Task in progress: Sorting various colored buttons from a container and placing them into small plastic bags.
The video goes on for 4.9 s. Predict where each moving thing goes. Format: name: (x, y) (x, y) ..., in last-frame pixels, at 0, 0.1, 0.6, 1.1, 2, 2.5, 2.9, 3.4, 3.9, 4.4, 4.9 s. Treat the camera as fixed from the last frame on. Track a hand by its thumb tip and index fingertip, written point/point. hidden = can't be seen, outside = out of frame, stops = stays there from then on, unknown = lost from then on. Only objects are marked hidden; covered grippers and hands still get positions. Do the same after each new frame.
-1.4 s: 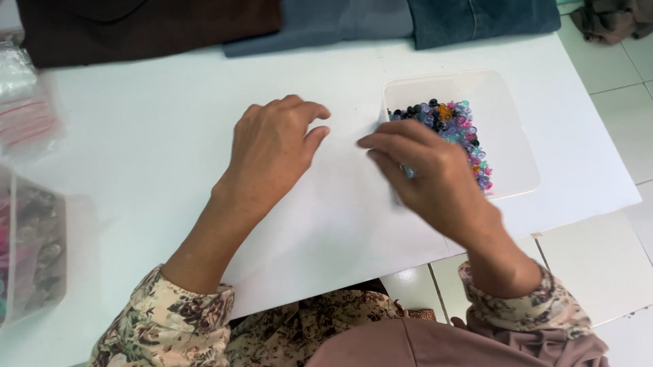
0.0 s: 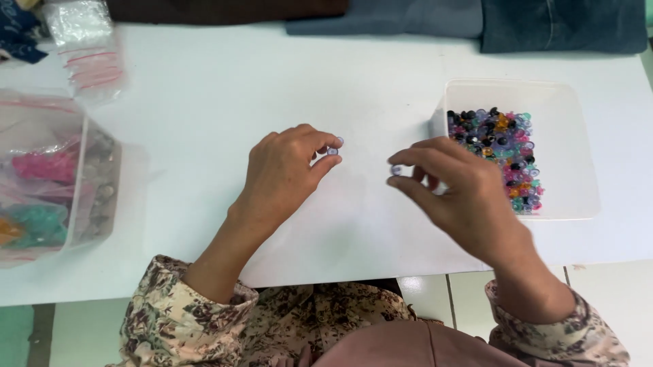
translucent purple button: (333, 151) (324, 161) (321, 165) (316, 165) stops
translucent purple button: (396, 170) (360, 173) (334, 164) (327, 163) stops
translucent purple button: hidden hidden hidden hidden (374, 156) (318, 190) stops
translucent purple button: hidden hidden hidden hidden (496, 131) (332, 185) stops
translucent purple button: hidden hidden hidden hidden hidden hidden hidden hidden (493, 146) (409, 178) (331, 207)
left hand: (336, 158)/(338, 149) (323, 168)/(324, 154) (319, 169)/(322, 154) (468, 171)/(473, 171) (369, 160)/(372, 154) (315, 194)/(315, 186) (349, 189)/(351, 166) (455, 172)/(465, 181) (446, 150)/(447, 158) (316, 227)/(313, 216) (319, 211)/(317, 196)
right hand: (393, 182)/(392, 162) (359, 180)/(355, 166) (346, 173)/(342, 156) (513, 148)/(510, 135) (507, 134)/(499, 127) (337, 185)/(331, 179) (378, 199)/(371, 184) (491, 178)/(486, 169) (505, 154)/(498, 140) (342, 218)/(333, 213) (358, 217)/(349, 210)

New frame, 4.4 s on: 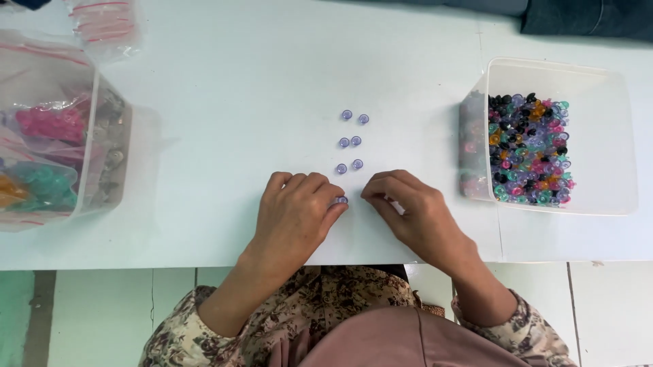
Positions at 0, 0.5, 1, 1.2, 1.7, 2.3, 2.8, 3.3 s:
translucent purple button: (442, 162) (357, 187) (357, 187) (357, 187) (357, 187) (357, 187) (357, 187) hidden
translucent purple button: hidden hidden hidden hidden hidden (364, 99) (359, 109) (355, 117)
left hand: (341, 207)/(339, 195) (350, 190)/(348, 174) (504, 173)/(522, 185) (513, 173)/(521, 188) (506, 151)/(520, 170) (344, 104)/(343, 97) (273, 36)/(272, 21) (186, 77)/(155, 61)
right hand: (373, 199)/(365, 193) (393, 199)/(386, 191) (550, 174)/(540, 172) (568, 181)/(576, 188) (565, 158)/(550, 140) (376, 104)/(373, 96) (318, 62)/(314, 51) (91, 48)/outside

